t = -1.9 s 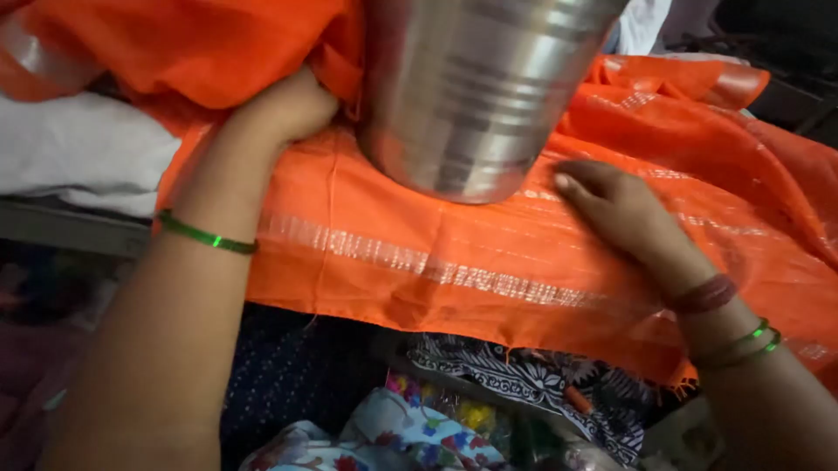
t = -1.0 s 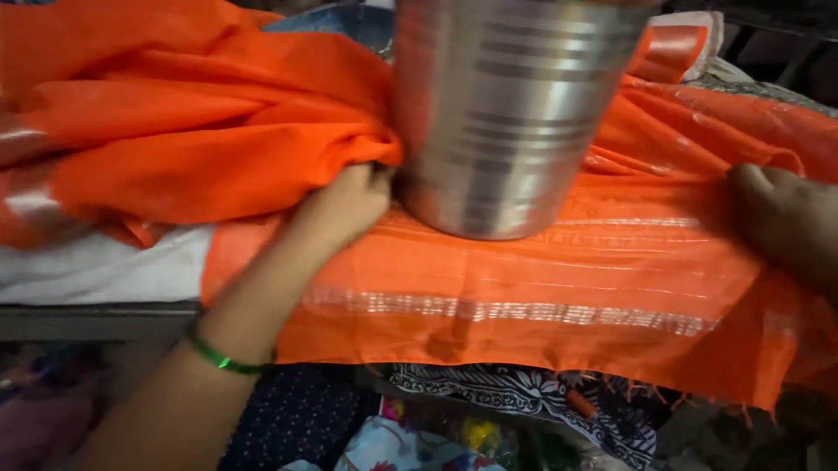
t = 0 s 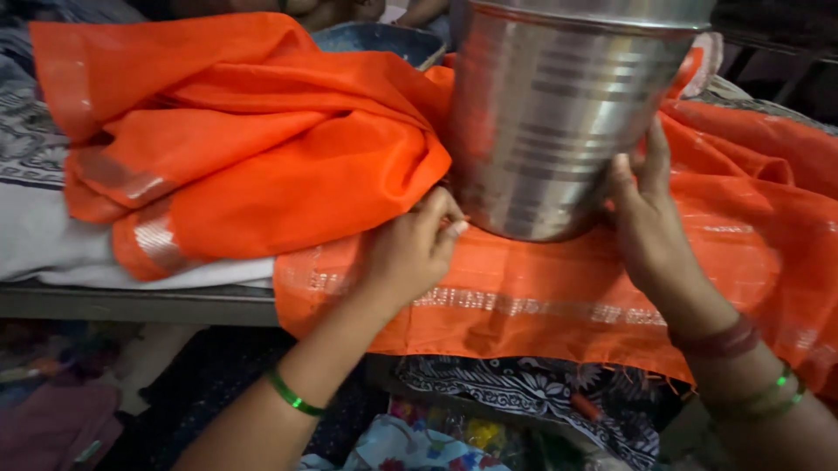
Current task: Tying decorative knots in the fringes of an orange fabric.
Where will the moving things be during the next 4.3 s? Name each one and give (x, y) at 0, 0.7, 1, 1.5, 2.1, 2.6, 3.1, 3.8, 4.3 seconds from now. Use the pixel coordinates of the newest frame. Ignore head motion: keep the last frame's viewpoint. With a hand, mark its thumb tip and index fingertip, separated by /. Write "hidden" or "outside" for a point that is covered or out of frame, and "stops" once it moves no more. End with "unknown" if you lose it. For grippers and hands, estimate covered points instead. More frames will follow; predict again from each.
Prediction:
orange fabric with silver border: (508, 272) (510, 266) (510, 266) (510, 266) (510, 266) (510, 266) (518, 260) stops
left hand: (460, 222)/(452, 216) (552, 331)/(545, 303) (534, 437)/(525, 430) outside (419, 447)/(418, 446) (522, 384)/(517, 358) (559, 386)/(561, 385) stops
right hand: (620, 161)/(653, 121) (583, 341)/(574, 304) (573, 448)/(558, 429) outside outside outside (565, 387)/(568, 387) (571, 394)/(570, 388) (570, 397)/(568, 392)

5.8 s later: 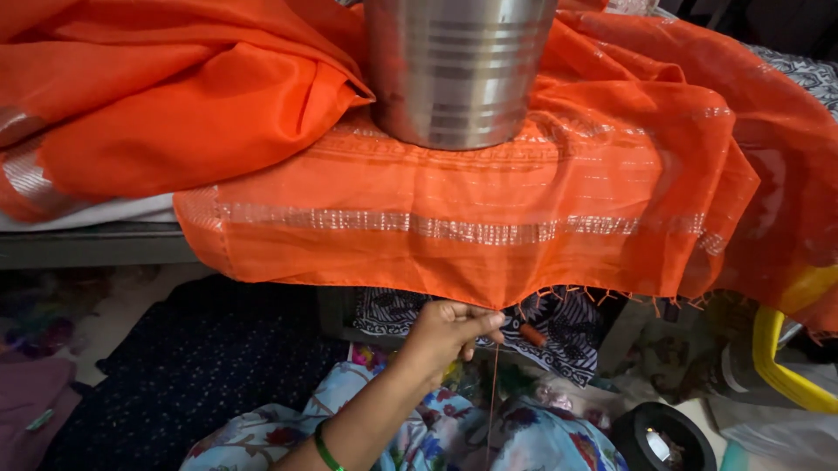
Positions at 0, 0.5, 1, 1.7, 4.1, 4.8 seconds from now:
orange fabric with silver border: (419, 187) (427, 187) (428, 183) (421, 182) (435, 181) (422, 178)
strand of orange thread: (495, 386) (507, 374) (505, 355) (488, 322) (497, 324) (509, 316)
left hand: (498, 320)/(499, 322) (501, 334)/(498, 336) (497, 336)/(497, 340) (487, 333)/(489, 335) (492, 320)/(490, 323) (497, 324)/(503, 312)

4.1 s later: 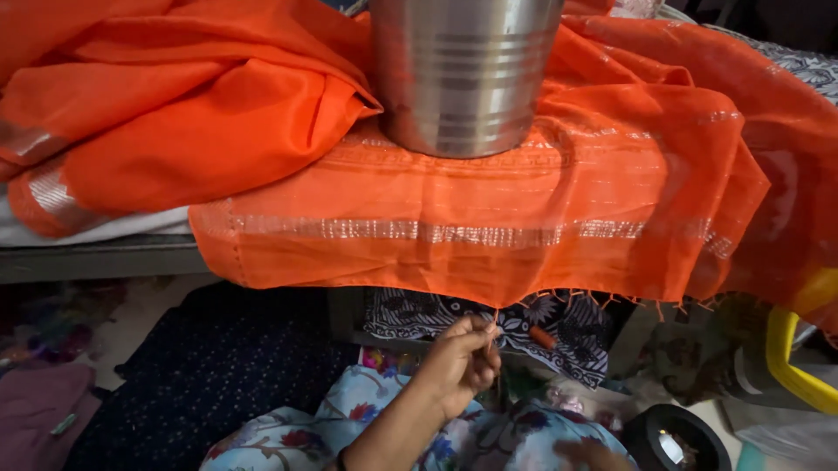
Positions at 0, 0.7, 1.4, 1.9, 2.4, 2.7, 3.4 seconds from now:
orange fabric with silver border: (427, 192) (414, 191) (413, 198) (417, 201) (410, 198) stops
strand of orange thread: (494, 334) (504, 326) (473, 327) (497, 339) (499, 341) (500, 337) (507, 339)
left hand: (488, 329)/(487, 332) (492, 334)/(498, 323) (474, 324)/(464, 320) (490, 347)/(484, 344) (488, 345)/(486, 347) (484, 341)/(481, 343) (499, 352)/(501, 345)

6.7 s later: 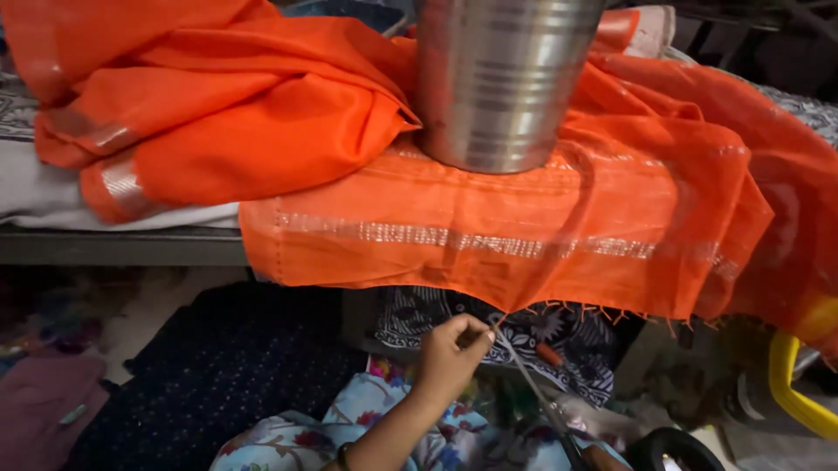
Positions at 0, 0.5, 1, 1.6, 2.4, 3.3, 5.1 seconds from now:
orange fabric with silver border: (458, 203) (466, 217) (466, 217) (449, 239) (451, 249) (452, 245) (457, 238)
strand of orange thread: (499, 324) hidden hidden (541, 410) hidden hidden (521, 424)
left hand: (491, 335)/(488, 338) (495, 357)/(491, 357) unknown

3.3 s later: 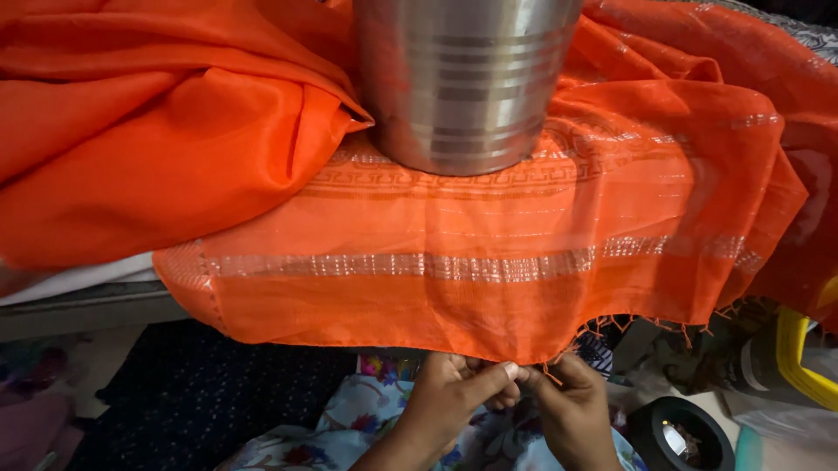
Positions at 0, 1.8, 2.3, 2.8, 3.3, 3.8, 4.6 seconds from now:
strand of orange thread: hidden (518, 401) (508, 413) (501, 400) (489, 357) (477, 353) (492, 366)
left hand: (506, 369)/(512, 372) (505, 361)/(508, 365) (497, 351)/(498, 354) (497, 350)/(500, 351) (481, 363)/(485, 363) (475, 358)/(478, 353) (479, 357)/(484, 346)

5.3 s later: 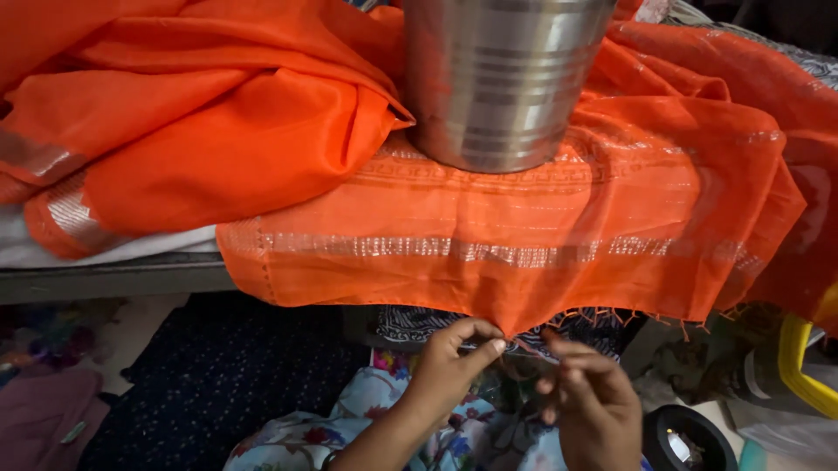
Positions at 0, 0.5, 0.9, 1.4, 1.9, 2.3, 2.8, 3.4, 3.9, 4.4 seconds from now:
orange fabric with silver border: (458, 209) (454, 213) (454, 209) (477, 221) stops
strand of orange thread: (526, 360) (591, 400) (558, 387) hidden hidden hidden hidden hidden hidden hidden
left hand: (501, 346)/(503, 342) (500, 351)/(500, 343) (487, 333)/(486, 329) (443, 397)/(444, 381) (479, 413)/(463, 391) (458, 437)/(436, 427) (454, 442)/(440, 428) (509, 433)/(519, 436) (447, 456)/(441, 458) (459, 470)/outside
right hand: (571, 374)/(566, 361) (719, 451)/(698, 444) (709, 458)/(705, 461) outside outside outside outside outside outside (532, 401)/(526, 394)

